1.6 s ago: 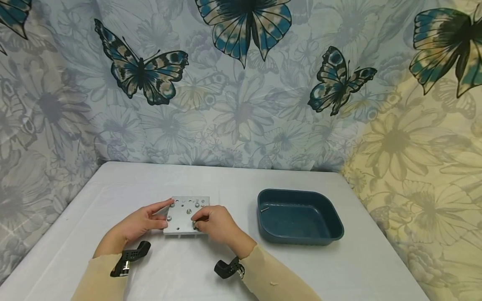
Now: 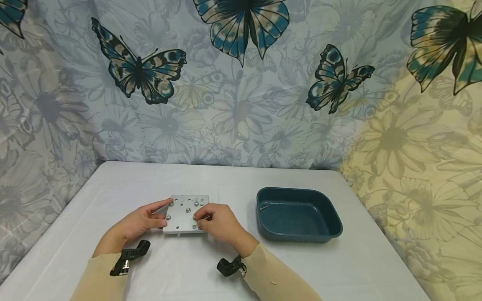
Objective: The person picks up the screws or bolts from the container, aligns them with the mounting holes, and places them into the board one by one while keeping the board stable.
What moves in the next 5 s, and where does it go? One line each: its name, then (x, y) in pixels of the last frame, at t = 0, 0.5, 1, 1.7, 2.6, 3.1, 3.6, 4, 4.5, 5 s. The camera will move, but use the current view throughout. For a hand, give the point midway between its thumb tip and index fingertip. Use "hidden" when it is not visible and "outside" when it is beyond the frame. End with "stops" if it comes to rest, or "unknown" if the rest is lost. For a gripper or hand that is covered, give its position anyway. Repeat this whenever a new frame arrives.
small silver screw: (264, 207) (264, 207) (264, 207) hidden (271, 194) (240, 180) (197, 191) (190, 194) (189, 197) (190, 200)
right hand: (204, 222) (267, 187) (269, 210) (269, 216) (276, 186) (246, 177) (203, 188) (196, 191) (195, 194) (213, 187)

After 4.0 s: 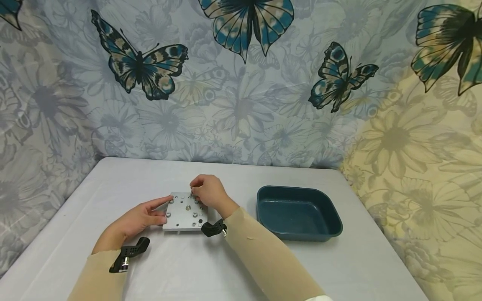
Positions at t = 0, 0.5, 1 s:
right hand: (197, 189) (195, 192) (214, 185)

